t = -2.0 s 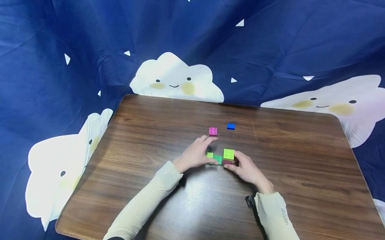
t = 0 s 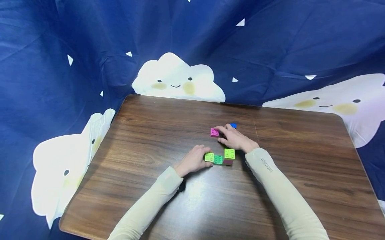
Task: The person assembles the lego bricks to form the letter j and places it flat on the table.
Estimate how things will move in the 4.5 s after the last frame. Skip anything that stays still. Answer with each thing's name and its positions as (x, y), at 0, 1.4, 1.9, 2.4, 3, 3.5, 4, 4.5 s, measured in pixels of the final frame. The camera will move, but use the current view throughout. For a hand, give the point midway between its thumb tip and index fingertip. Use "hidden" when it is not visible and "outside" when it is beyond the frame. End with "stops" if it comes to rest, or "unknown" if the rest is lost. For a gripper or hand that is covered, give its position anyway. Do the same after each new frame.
pink square lego brick: (215, 133) (230, 132) (237, 132) (237, 143) (234, 150) (232, 151) stops
right hand: (221, 134) (233, 133) (241, 133) (240, 143) (236, 150) (235, 151) stops

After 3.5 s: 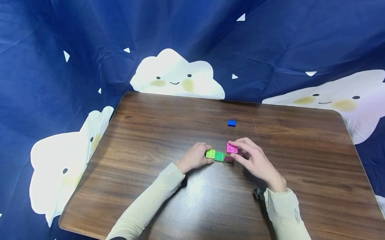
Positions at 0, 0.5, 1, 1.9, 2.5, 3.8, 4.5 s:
multicolored lego assembly with green base: (223, 156) (223, 156) (222, 156) (222, 156) (223, 156) (234, 156) (237, 154)
pink square lego brick: (232, 148) (232, 148) (231, 148) (232, 149) (232, 148) (244, 146) (246, 134)
left hand: (218, 157) (219, 157) (219, 158) (219, 157) (219, 158) (227, 155) (230, 152)
right hand: (235, 149) (233, 149) (233, 149) (234, 150) (234, 150) (247, 153) (250, 147)

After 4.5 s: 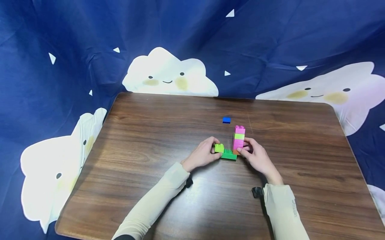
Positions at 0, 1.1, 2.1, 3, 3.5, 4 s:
right hand: (244, 144) (244, 145) (240, 120) (231, 118) (234, 119) (237, 120)

